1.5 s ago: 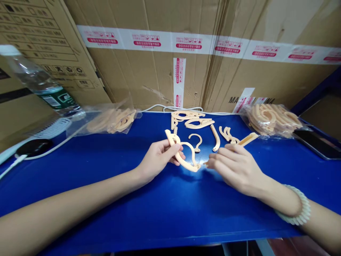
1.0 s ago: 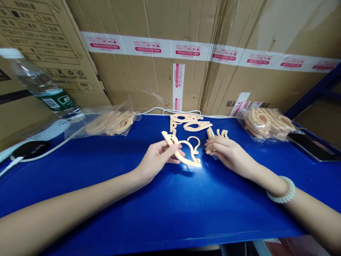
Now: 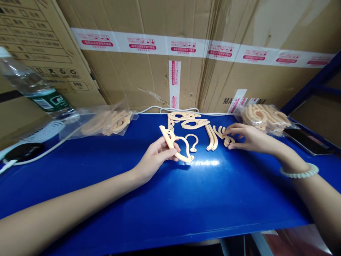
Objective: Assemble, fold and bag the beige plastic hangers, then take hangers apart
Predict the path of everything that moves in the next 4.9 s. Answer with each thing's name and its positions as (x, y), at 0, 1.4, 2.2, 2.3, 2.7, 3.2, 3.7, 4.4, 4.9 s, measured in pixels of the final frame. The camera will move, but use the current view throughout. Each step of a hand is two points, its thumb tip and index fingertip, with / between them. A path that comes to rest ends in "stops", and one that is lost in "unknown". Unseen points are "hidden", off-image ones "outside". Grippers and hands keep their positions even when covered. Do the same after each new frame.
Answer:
beige plastic folding hanger: (174, 149) (173, 148) (180, 147) (179, 148) (180, 149) (184, 147) (186, 160) (183, 161) (168, 158)
small beige hanger clip: hidden hidden hidden hidden hidden (209, 143) (213, 177) (201, 166) (222, 135)
left hand: (180, 150)/(178, 144) (178, 145)/(179, 138) (183, 152)/(185, 144) (183, 151)/(185, 143) (183, 153)/(186, 142) (180, 152)/(187, 143) (184, 160)/(182, 161) (188, 162)/(179, 169) (177, 143)/(181, 143)
right hand: (227, 146)/(222, 137) (226, 142)/(223, 139) (200, 166)/(189, 159) (202, 166)/(192, 160) (210, 174)/(191, 152) (206, 146)/(202, 143) (196, 163)/(195, 172) (201, 170)/(198, 174) (223, 136)/(215, 136)

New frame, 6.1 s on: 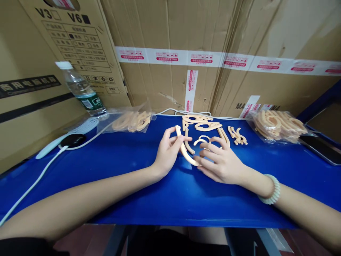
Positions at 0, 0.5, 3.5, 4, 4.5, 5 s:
beige plastic folding hanger: (184, 151) (189, 135) (185, 139) (185, 134) stops
beige hanger hook: (201, 144) (214, 142) hidden hidden hidden hidden
left hand: (184, 134)/(179, 128) (201, 162)/(203, 155) (191, 155)/(192, 148) (192, 153)/(191, 150) (193, 154)/(191, 150) (193, 155)/(192, 153)
right hand: (199, 164)/(194, 160) (204, 158)/(205, 157) unknown

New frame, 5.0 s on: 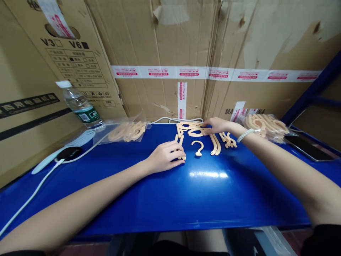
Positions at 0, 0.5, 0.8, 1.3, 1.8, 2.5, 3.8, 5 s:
beige plastic folding hanger: (199, 132) (198, 127) (208, 129) (203, 165) (199, 155) (196, 155) (190, 177) (186, 182)
small beige hanger clip: hidden hidden hidden hidden hidden (214, 129) (223, 157) (227, 180)
left hand: (185, 160)/(185, 158) (184, 157)/(184, 157) (182, 154)/(183, 155) (196, 164)/(196, 158) (191, 157)/(187, 155) (184, 150)/(180, 152) (197, 164)/(200, 170) (198, 164)/(195, 174)
right hand: (205, 133)/(202, 129) (201, 126)/(201, 121) (211, 123)/(213, 121) (206, 157)/(204, 152) (206, 156)/(207, 154) (215, 145)/(219, 145) (205, 161)/(201, 162) (206, 167)/(204, 170)

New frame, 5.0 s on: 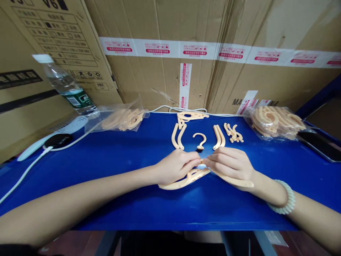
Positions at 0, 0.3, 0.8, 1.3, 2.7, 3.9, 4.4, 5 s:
beige plastic folding hanger: (185, 178) (185, 178) (179, 167) (185, 164) (194, 154) (189, 154) (184, 152) (185, 153)
small beige hanger clip: (233, 181) (243, 191) (246, 117) (236, 130) hidden hidden hidden hidden
curved beige hanger arm: hidden hidden hidden hidden (214, 143) (235, 152) (242, 149) (210, 135)
left hand: (200, 160)/(196, 170) (199, 156)/(193, 169) (197, 152)/(196, 154) (195, 145)/(194, 147) (198, 152)/(200, 153) (196, 145)/(191, 155) (191, 141)/(186, 152) (195, 144)/(189, 156)
right hand: (209, 163)/(207, 167) (214, 166)/(207, 171) (244, 128)/(239, 127) (241, 132)/(235, 130) (201, 170)/(201, 170) (203, 166)/(212, 169) (210, 160)/(213, 163) (212, 147)/(208, 148)

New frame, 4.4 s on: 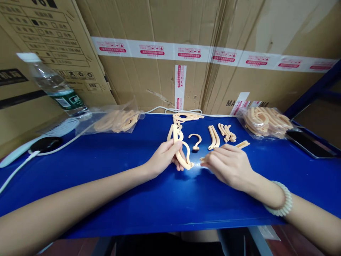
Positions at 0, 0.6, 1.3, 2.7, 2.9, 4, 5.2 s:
beige plastic folding hanger: (180, 152) (181, 153) (181, 153) (181, 151) (181, 151) (188, 146) (189, 145)
curved beige hanger arm: (234, 148) (205, 135) (208, 136) (211, 135) stops
left hand: (187, 141)/(182, 153) (190, 144)/(185, 157) (190, 145)/(185, 157) (191, 148)/(186, 156) (191, 148)/(186, 156) (190, 151)/(193, 141) (189, 150)/(194, 145)
right hand: (205, 160)/(208, 163) (207, 147)/(203, 148) (208, 148)/(207, 145) (226, 138)/(224, 134) (216, 144)/(209, 139) (200, 168)/(190, 157) (209, 158)/(199, 146)

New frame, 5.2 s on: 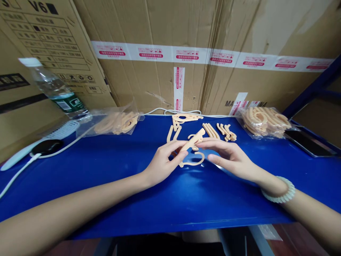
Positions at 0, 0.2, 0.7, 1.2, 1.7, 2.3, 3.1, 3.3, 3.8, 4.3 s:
beige plastic folding hanger: (188, 146) (188, 145) (190, 146) (190, 159) (186, 160) (172, 157) (171, 156) (174, 153) (173, 143) (161, 144)
small beige hanger clip: hidden hidden (210, 142) (218, 175) (203, 165) (229, 131) hidden hidden hidden hidden
beige hanger hook: hidden hidden hidden hidden hidden (184, 164) (181, 147) (196, 144) (207, 149) (202, 164)
left hand: (188, 150)/(193, 145) (186, 149)/(191, 145) (183, 150)/(192, 140) (187, 159)/(184, 161) (189, 158)/(183, 167) (182, 143)/(180, 146) (174, 137)/(173, 138) (171, 135)/(168, 127) (188, 165)/(190, 166) (187, 166)/(183, 169)
right hand: (208, 158)/(198, 147) (208, 154)/(199, 146) (208, 146)/(205, 148) (198, 160)/(199, 170) (201, 167)/(202, 172) (233, 130)/(223, 131) (182, 175)/(179, 165) (189, 167)/(187, 162) (192, 166)/(195, 166) (192, 169)/(194, 164)

